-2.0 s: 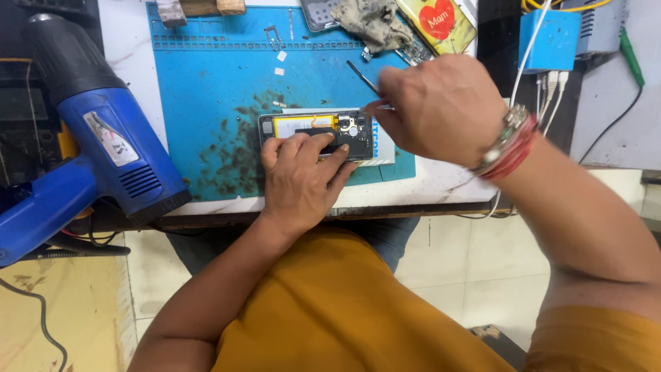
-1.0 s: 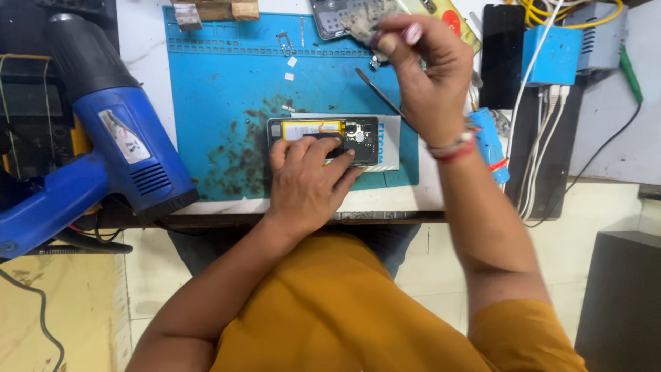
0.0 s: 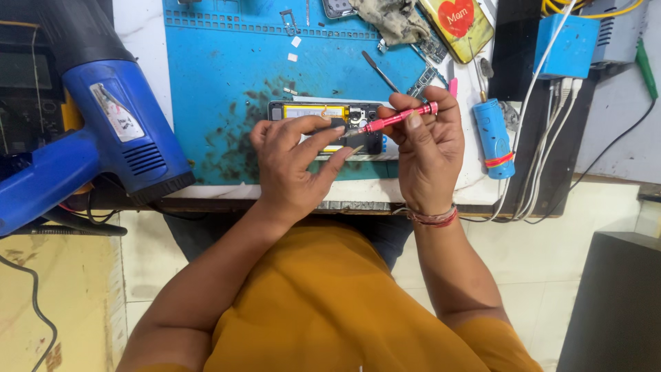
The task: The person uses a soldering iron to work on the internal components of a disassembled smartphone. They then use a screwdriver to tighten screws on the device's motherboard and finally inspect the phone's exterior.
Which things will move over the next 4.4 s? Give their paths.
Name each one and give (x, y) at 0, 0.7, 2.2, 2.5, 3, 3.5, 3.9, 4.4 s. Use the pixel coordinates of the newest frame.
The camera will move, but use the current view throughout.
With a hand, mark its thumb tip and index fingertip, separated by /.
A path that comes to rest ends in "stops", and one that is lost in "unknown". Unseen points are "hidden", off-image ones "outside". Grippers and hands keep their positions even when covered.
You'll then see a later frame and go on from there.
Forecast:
red precision screwdriver: (393, 120) (393, 142) (400, 127) (399, 121) (402, 88) (299, 27) (394, 100) (393, 129)
left hand: (346, 152)/(338, 132) (342, 156)/(341, 146) (358, 161)/(351, 144) (358, 162)/(352, 144) (359, 161)/(353, 145) (358, 163)/(351, 144) (340, 146)/(322, 123) (345, 153)/(342, 144)
right hand: (416, 118)/(427, 92) (402, 147)/(422, 130) (394, 131)/(404, 125) (399, 114)/(433, 123) (385, 97)/(400, 83) (302, 28)/(312, 3) (406, 91)/(426, 65) (395, 132)/(424, 102)

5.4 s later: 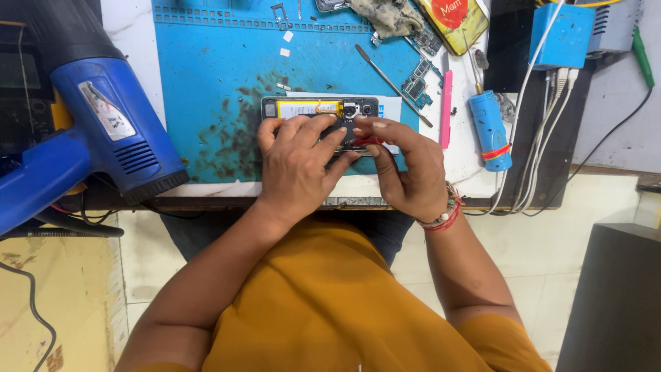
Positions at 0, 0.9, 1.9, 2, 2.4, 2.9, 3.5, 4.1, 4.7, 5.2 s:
red precision screwdriver: (372, 139) (362, 144) (232, 53) (244, 54) (257, 61) (333, 102) (316, 132) hidden hidden hidden
opened smartphone with yellow-edged battery: (319, 123) (319, 123) (329, 118) stops
left hand: (355, 156)/(342, 131) (355, 156)/(341, 131) (315, 157)/(300, 129) (315, 158)/(301, 130) (293, 153)/(274, 140) (285, 128)/(277, 114) (299, 142)/(287, 118) (312, 153)/(274, 89) (307, 155)/(272, 90) (304, 157)/(273, 90)
right hand: (371, 142)/(373, 124) (361, 143)/(391, 145) (238, 52)/(232, 18) (250, 51)/(251, 23) (269, 63)/(267, 38) (350, 103)/(364, 83) (323, 138)/(323, 117) (302, 150)/(294, 135) (303, 135)/(337, 140) (306, 147)/(313, 139)

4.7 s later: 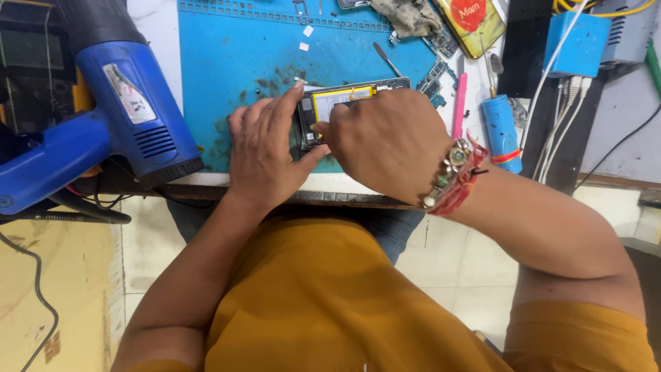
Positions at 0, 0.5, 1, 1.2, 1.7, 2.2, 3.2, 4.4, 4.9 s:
red precision screwdriver: hidden hidden (345, 134) (343, 136) hidden hidden hidden (441, 34) (427, 101)
opened smartphone with yellow-edged battery: (355, 112) (353, 112) (355, 111) (356, 112) (357, 110) (355, 111) (354, 112) (378, 133) (337, 124)
left hand: (324, 152)/(296, 85) (320, 153)/(297, 85) (332, 152)/(299, 86) (331, 154)/(297, 87) (322, 151)/(301, 86) (313, 150)/(298, 86) (316, 151)/(299, 86) (375, 186)/(412, 124) (362, 141)/(349, 113)
right hand: (326, 130)/(359, 137) (330, 142)/(337, 134) (339, 141)/(345, 133) (339, 145)/(345, 135) (333, 153)/(351, 146) (328, 159)/(326, 149) (320, 144)/(337, 139) (444, 34)/(471, 17) (446, 100)/(460, 77)

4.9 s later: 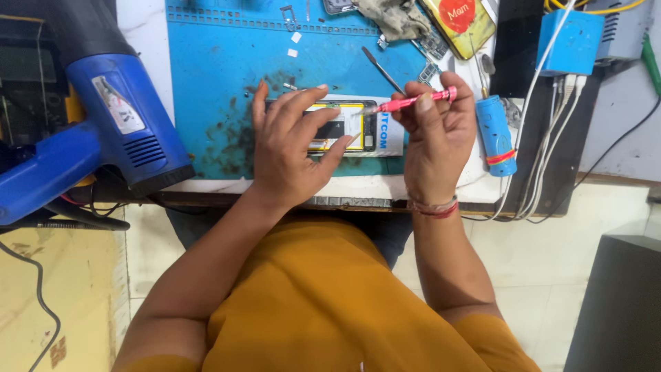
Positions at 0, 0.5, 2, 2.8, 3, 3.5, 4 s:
red precision screwdriver: (411, 101) (391, 124) (405, 115) (397, 109) (391, 110) (386, 115) (404, 55)
left hand: (348, 142)/(333, 115) (340, 139)/(334, 134) (361, 155)/(340, 121) stops
right hand: (430, 99)/(443, 76) (399, 124)/(423, 100) (411, 118)/(431, 87) (377, 113)/(401, 103) (383, 119)/(394, 109) (383, 115)/(400, 113) (388, 60)/(393, 49)

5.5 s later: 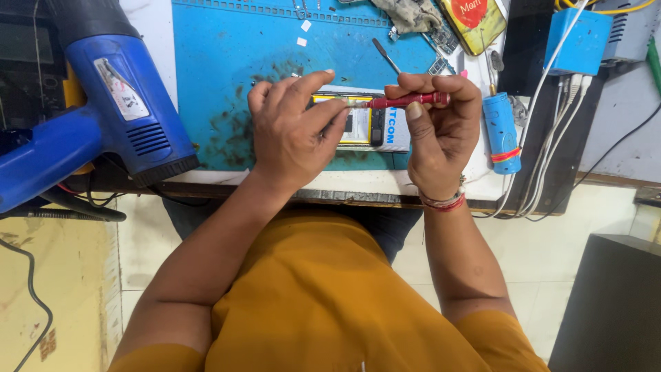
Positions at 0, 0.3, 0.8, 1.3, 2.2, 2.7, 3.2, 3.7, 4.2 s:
red precision screwdriver: (401, 101) (409, 108) (410, 109) (404, 112) (413, 78) (391, 10) (403, 91) (409, 105) (406, 114)
left hand: (344, 113)/(341, 107) (364, 133)/(351, 94) (367, 149)/(351, 111) (366, 149)/(350, 111) (366, 151)/(349, 113) (365, 149)/(351, 114) (350, 128)/(346, 105) (354, 129)/(348, 120) (354, 135)/(347, 127)
right hand: (411, 108)/(433, 87) (414, 115)/(435, 83) (413, 109)/(420, 81) (406, 104)/(439, 119) (394, 86)/(408, 78) (386, 9)/outside (423, 80)/(444, 49) (424, 99)/(449, 70) (413, 113)/(442, 89)

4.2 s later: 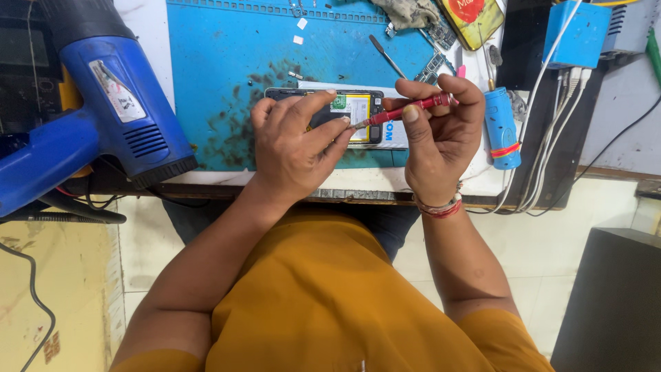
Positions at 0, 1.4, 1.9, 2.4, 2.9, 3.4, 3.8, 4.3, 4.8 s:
red precision screwdriver: (403, 112) (392, 138) (396, 144) (389, 145) (390, 145) (382, 107) (387, 28) (407, 94) (396, 118)
left hand: (351, 134)/(344, 125) (361, 150)/(356, 125) (365, 147)/(358, 124) (363, 147)/(356, 123) (363, 147)/(358, 123) (360, 134)/(353, 122) (356, 134)/(342, 132) (349, 128)/(339, 109) (346, 130)/(341, 124)
right hand: (410, 111)/(439, 86) (391, 141)/(400, 118) (388, 146)/(430, 158) (390, 156)/(423, 159) (379, 154)/(397, 148) (381, 108)/(383, 95) (394, 29)/(412, 15) (433, 84)/(447, 62) (407, 121)/(435, 103)

